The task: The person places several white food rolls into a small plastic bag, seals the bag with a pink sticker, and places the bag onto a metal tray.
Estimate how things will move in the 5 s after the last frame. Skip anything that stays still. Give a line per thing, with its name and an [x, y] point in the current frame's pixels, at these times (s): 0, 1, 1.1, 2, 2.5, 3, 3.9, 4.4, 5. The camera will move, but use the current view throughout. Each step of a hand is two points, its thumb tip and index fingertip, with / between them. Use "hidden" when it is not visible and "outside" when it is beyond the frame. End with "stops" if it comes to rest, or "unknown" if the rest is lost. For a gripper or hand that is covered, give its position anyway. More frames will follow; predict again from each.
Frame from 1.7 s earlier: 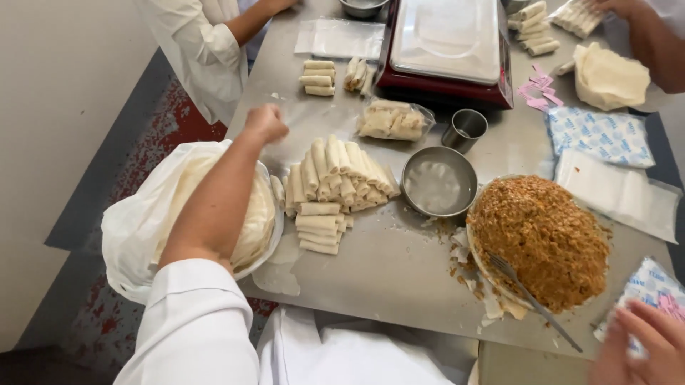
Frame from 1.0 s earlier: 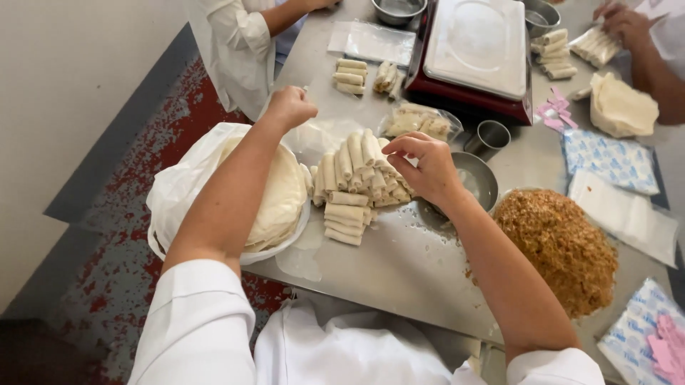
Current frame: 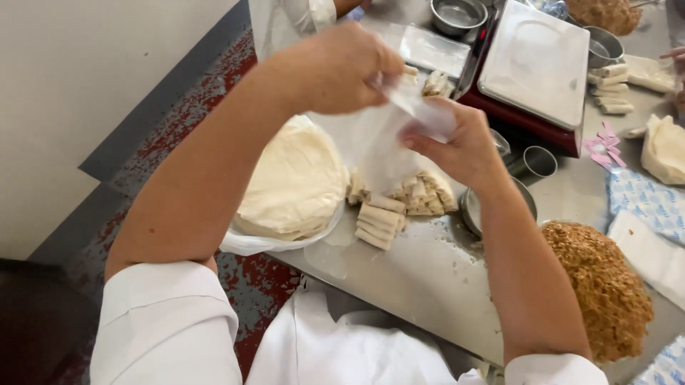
small clear plastic bag: [391, 139] [306, 207] [307, 210] [439, 289] [462, 301] [473, 269] [453, 292] [431, 289] [431, 289]
left hand: [384, 99]/[376, 87] [290, 196]/[287, 190] [291, 184]/[288, 183] [445, 349]/[425, 337] [425, 313]/[415, 319] [447, 344]/[435, 346] [406, 257]/[401, 253] [379, 215]/[376, 203] [377, 223]/[382, 202]
right hand: [403, 139]/[411, 107] [365, 176]/[370, 161] [379, 218]/[378, 210] [446, 325]/[448, 321] [459, 320]/[474, 320] [457, 306]/[464, 276] [501, 349]/[470, 330] [430, 266]/[427, 258] [407, 214]/[408, 201]

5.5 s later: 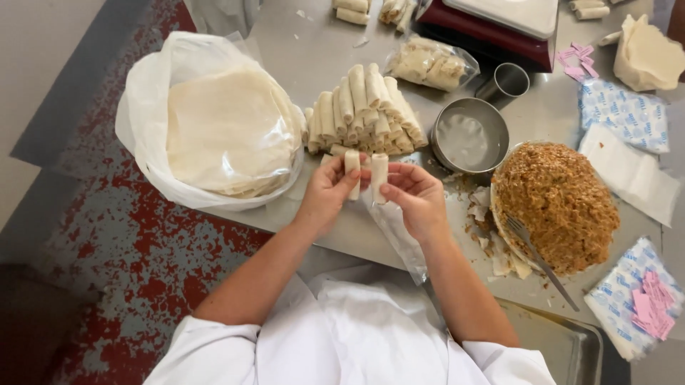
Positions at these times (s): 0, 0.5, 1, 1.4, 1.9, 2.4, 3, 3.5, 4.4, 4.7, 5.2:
bunch of white food rolls: [364, 176] [340, 191] [320, 200] [332, 193] [328, 193] [313, 199] [324, 193] [331, 194] [311, 198] [335, 195] [432, 199]
left hand: [363, 167]/[365, 155] [341, 193]/[337, 173] [323, 199]/[319, 179] [326, 199]/[322, 177] [336, 196]/[330, 179] [330, 191]/[324, 174] [339, 194]/[330, 179] [348, 191]/[339, 177] [324, 200]/[312, 185] [344, 198]/[335, 182] [432, 206]/[423, 185]
right hand: [378, 185]/[387, 165] [354, 186]/[355, 170] [347, 168]/[346, 156] [340, 193]/[346, 172] [325, 219]/[339, 178] [354, 164]/[351, 148] [359, 176]/[357, 166] [362, 184]/[366, 162] [353, 176]/[354, 163] [354, 194]/[360, 174] [417, 227]/[471, 189]

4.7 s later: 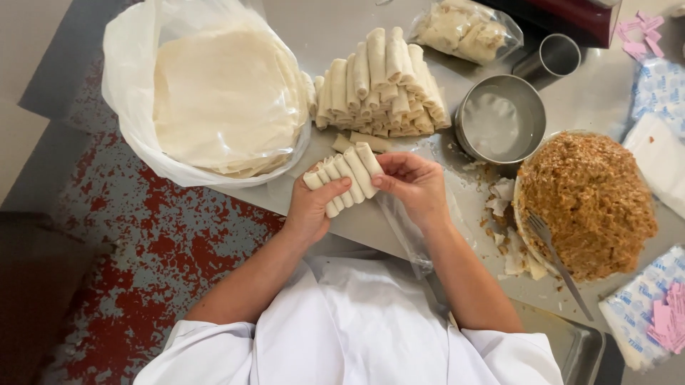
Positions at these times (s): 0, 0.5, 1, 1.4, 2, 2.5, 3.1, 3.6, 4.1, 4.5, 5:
small clear plastic bag: [412, 230] [412, 230] [434, 199] [434, 200] [428, 196] [443, 232] [504, 195] [543, 172] [543, 185] [521, 209] [455, 270]
bunch of white food rolls: [344, 179] [477, 201] [482, 303] [493, 270] [485, 253] [483, 266] [514, 206] [549, 199] [544, 193] [534, 180] [438, 248]
left hand: [353, 182]/[345, 164] [450, 203]/[443, 177] [426, 263]/[412, 268] [419, 265]/[403, 271] [433, 280]/[422, 281] [460, 258]/[453, 256] [528, 259]/[523, 247] [463, 213]/[463, 215] [523, 261]/[504, 256] [476, 277]/[461, 273] [413, 232]/[420, 218]
right hand: [365, 179]/[374, 157] [431, 223]/[497, 186] [458, 325]/[483, 275] [460, 285]/[489, 251] [449, 267]/[479, 243] [450, 277]/[454, 223] [466, 235]/[504, 193] [472, 202]/[543, 179] [546, 174]/[522, 146] [477, 185]/[547, 173] [453, 254]/[456, 235]

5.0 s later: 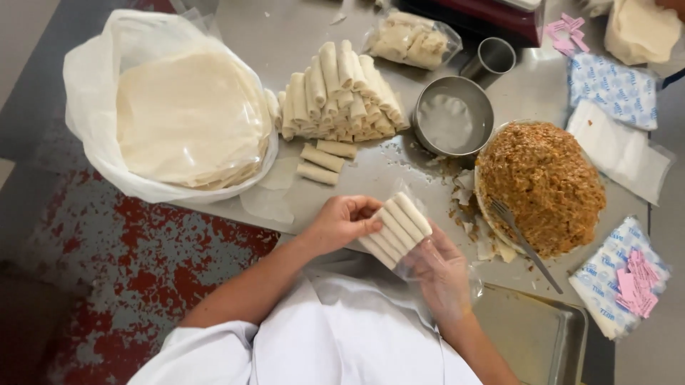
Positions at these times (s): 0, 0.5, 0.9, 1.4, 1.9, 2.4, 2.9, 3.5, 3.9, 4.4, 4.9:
small clear plastic bag: [417, 251] [413, 238] [407, 226] [384, 218] stops
bunch of white food rolls: [395, 230] [395, 215] [395, 208] [374, 190] stops
bunch of white food rolls: [324, 160] [324, 160] [324, 160] [326, 157] [312, 167] [311, 165] [291, 168] [321, 156] [295, 162] [311, 155] [300, 157]
left hand: [382, 226]/[388, 213] [369, 208]/[377, 192] [370, 202]/[384, 193] [322, 181]/[321, 169] [297, 163]/[307, 153] [310, 163]/[310, 150] [291, 163]/[291, 149] [322, 159]/[318, 145] [310, 147]/[310, 133] [333, 158]/[326, 135] [323, 155]/[317, 137]
right hand: [422, 244]/[424, 226] [412, 257]/[412, 236] [388, 244]/[380, 236] [406, 192]/[395, 194] [348, 157]/[348, 145] [316, 171]/[321, 152] [328, 164]/[328, 144] [315, 183]/[330, 143] [351, 58]/[355, 48] [328, 145]/[340, 122] [335, 112]/[334, 100]

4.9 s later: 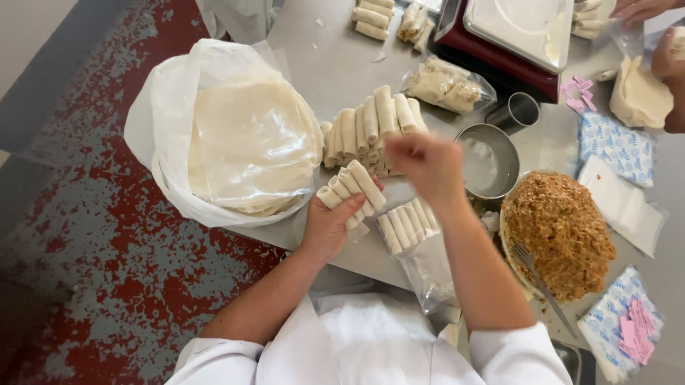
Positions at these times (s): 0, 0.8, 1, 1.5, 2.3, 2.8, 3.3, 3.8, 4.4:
bunch of white food rolls: [351, 194] [365, 205] [364, 206] [351, 201] [410, 236] [505, 266] [454, 328] [459, 301] [439, 283]
left hand: [373, 194]/[368, 176] [378, 208]/[371, 193] [387, 207]/[378, 191] [365, 206]/[357, 191] [421, 239]/[414, 223] [495, 293]/[474, 227] [439, 307]/[424, 307] [431, 308]/[426, 311] [430, 309]/[423, 313]
right hand: [385, 153]/[385, 142] [391, 208]/[400, 184] [398, 204]/[408, 181] [374, 128]/[382, 108] [437, 246]/[451, 225] [486, 289]/[547, 257] [455, 352]/[458, 297] [456, 321]/[484, 295] [445, 304]/[465, 276]

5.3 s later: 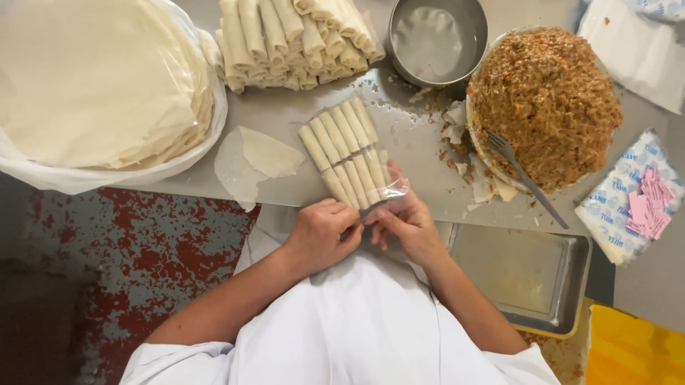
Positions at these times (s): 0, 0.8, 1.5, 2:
pink paper label: hidden hidden [643, 206] [671, 222]
right hand: [380, 218]/[397, 168] [403, 224]/[408, 191] [642, 202]/[649, 200] [676, 210]/outside

